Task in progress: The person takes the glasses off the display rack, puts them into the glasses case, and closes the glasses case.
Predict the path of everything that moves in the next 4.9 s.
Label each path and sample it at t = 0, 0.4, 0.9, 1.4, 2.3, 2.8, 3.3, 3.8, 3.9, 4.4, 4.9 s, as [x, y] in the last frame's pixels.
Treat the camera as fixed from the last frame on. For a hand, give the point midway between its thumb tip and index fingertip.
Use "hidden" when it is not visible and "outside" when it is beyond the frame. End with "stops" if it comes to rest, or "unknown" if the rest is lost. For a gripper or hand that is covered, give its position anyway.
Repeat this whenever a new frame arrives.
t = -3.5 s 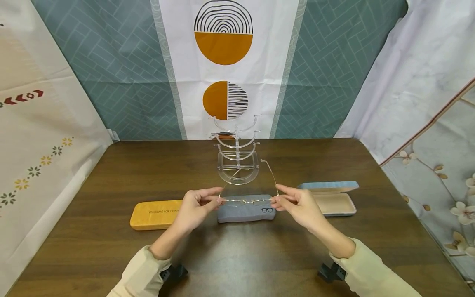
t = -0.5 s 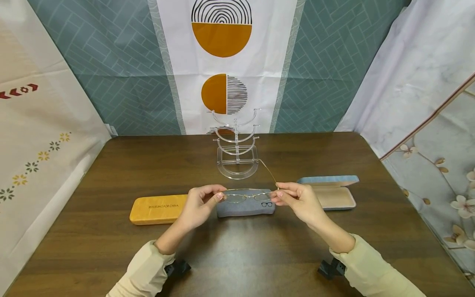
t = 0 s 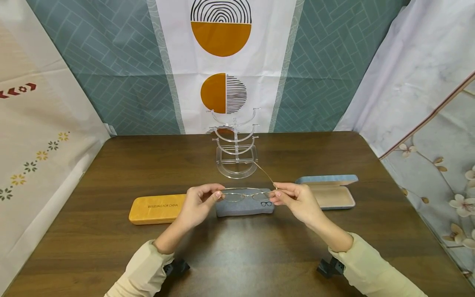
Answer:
thin gold wire-frame glasses: [248, 196] [248, 195] [248, 195] [247, 194] [250, 194] [259, 193] [272, 192] [285, 193] [288, 193] [300, 192] [313, 193]
left hand: [220, 192] [219, 191] [220, 191] [219, 191] [224, 193] [234, 194] [246, 193] [258, 194] [260, 194] [273, 195] [286, 197]
right hand: [271, 189] [270, 190] [270, 189] [268, 192] [273, 192] [283, 191] [295, 191] [308, 190] [311, 188] [325, 186] [338, 190]

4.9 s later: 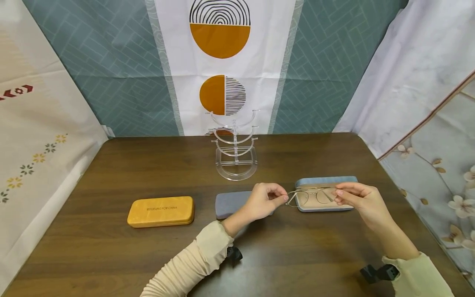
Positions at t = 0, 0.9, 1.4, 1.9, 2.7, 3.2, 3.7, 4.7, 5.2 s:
thin gold wire-frame glasses: [312, 195] [326, 197] stops
left hand: [286, 198] [302, 197] [302, 194] [299, 194] [300, 199] [300, 198] [297, 183] [305, 177] [307, 179]
right hand: [338, 191] [348, 192] [347, 192] [347, 194] [346, 193] [350, 191] [357, 183] [350, 176] [347, 177]

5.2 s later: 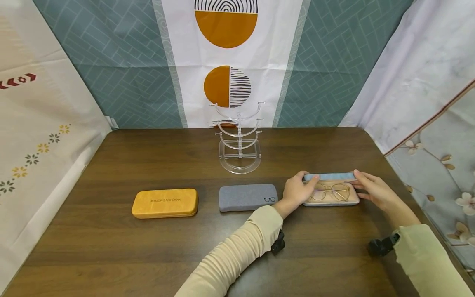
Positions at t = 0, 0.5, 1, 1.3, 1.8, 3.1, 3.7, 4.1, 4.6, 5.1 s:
left hand: [312, 175] [312, 177] [313, 181] [313, 182] [313, 185] [313, 190] [312, 193] [311, 192] [309, 185] [309, 186]
right hand: [353, 173] [350, 173] [351, 176] [351, 178] [352, 179] [351, 183] [350, 185] [352, 186] [357, 183] [345, 182]

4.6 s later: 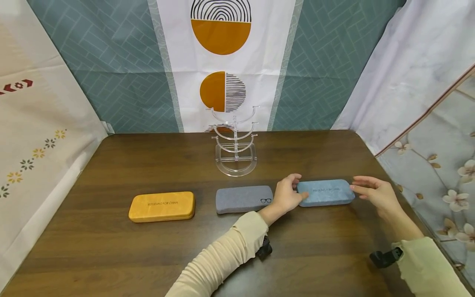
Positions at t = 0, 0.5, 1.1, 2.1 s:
left hand: [304, 185] [303, 187] [297, 188] [269, 197]
right hand: [349, 183] [338, 182] [318, 183] [299, 187]

